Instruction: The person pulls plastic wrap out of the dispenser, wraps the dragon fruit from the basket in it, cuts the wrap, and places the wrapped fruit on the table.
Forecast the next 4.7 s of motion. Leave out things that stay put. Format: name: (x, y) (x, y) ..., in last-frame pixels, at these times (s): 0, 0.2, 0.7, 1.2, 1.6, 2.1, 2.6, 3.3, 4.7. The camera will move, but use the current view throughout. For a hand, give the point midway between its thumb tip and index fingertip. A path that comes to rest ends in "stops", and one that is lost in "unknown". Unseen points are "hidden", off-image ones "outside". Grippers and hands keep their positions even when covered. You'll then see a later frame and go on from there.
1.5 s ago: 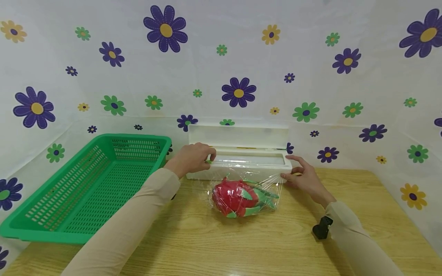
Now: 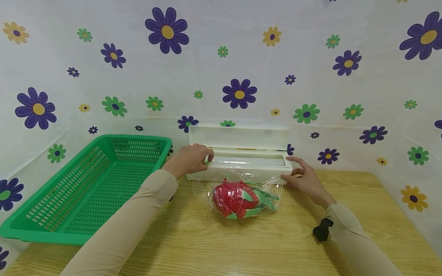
small green cutter slider: (206, 163) (206, 163) (203, 162) (202, 163) (201, 163) (200, 162) (198, 162) (196, 162) (194, 162)
left hand: (202, 163) (202, 164) (199, 164) (198, 164) (197, 164) (196, 164) (195, 164) (193, 163) (189, 163)

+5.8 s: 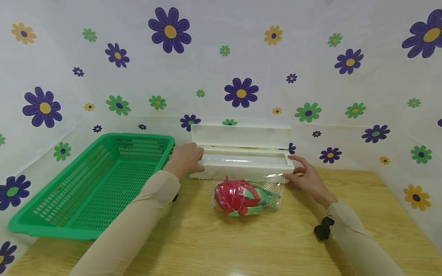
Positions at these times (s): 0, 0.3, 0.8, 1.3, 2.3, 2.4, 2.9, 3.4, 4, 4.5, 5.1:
left hand: (195, 163) (195, 162) (201, 164) (203, 165) (212, 160) (213, 160) (212, 156) (220, 193) (224, 198) (242, 192) (245, 188)
right hand: (276, 163) (276, 163) (278, 161) (283, 159) (221, 193) (220, 192) (221, 193) (219, 192) (248, 172) (259, 180) (261, 184)

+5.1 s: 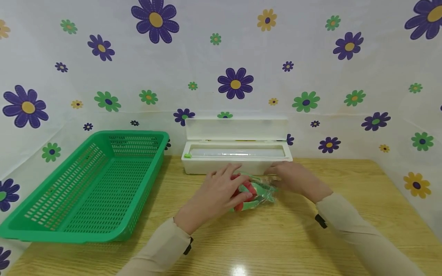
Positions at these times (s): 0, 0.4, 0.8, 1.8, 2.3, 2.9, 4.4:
clear plastic wrap sheet: (250, 189) (252, 187) (252, 188) (251, 186) (249, 187) (244, 189) (239, 189)
left hand: (242, 183) (240, 180) (244, 177) (238, 189) (237, 193) (235, 187) (208, 178)
right hand: (259, 178) (258, 164) (256, 166) (250, 157) (254, 162) (247, 176) (249, 186)

